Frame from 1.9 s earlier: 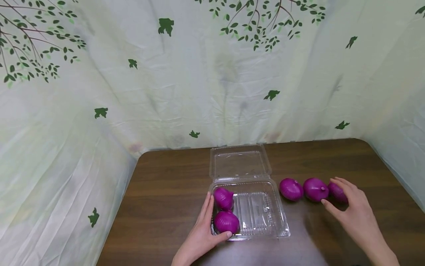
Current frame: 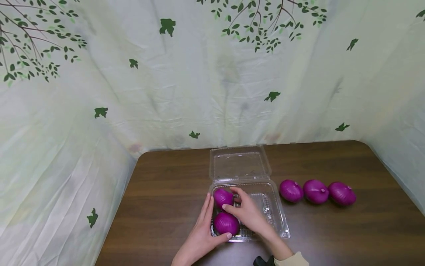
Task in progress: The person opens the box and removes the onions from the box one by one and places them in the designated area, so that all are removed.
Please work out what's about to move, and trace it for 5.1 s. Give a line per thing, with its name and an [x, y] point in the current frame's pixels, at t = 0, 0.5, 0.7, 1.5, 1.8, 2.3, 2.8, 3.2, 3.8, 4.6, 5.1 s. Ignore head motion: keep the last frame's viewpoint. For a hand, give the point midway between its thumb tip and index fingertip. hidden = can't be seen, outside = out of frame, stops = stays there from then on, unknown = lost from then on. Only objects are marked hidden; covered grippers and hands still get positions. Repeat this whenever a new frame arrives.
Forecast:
purple onion: [224, 198] [223, 198] [223, 197] [225, 196] [229, 195] [239, 195] [248, 198] [258, 198] [277, 202] [302, 213] [304, 216]
right hand: [220, 196] [216, 198] [216, 198] [220, 195] [223, 194] [232, 195] [243, 199] [253, 200] [272, 204] [295, 213] [298, 219]

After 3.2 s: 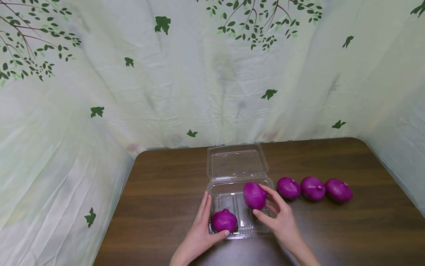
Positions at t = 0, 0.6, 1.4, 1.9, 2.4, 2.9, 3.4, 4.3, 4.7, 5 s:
purple onion: [255, 196] [274, 200] [299, 210] [301, 213] [299, 213] stops
right hand: [250, 198] [269, 202] [292, 210] [295, 216] [292, 213] [291, 211] [268, 217] [228, 217] [219, 215] [213, 216]

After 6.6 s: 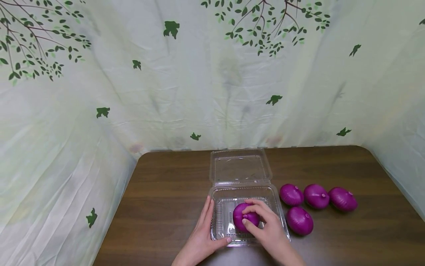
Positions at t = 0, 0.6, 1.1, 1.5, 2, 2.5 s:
purple onion: [246, 217] [274, 213] [299, 214] [316, 213] [330, 219] [330, 222]
right hand: [236, 218] [265, 216] [292, 214] [313, 211] [325, 213] [323, 214]

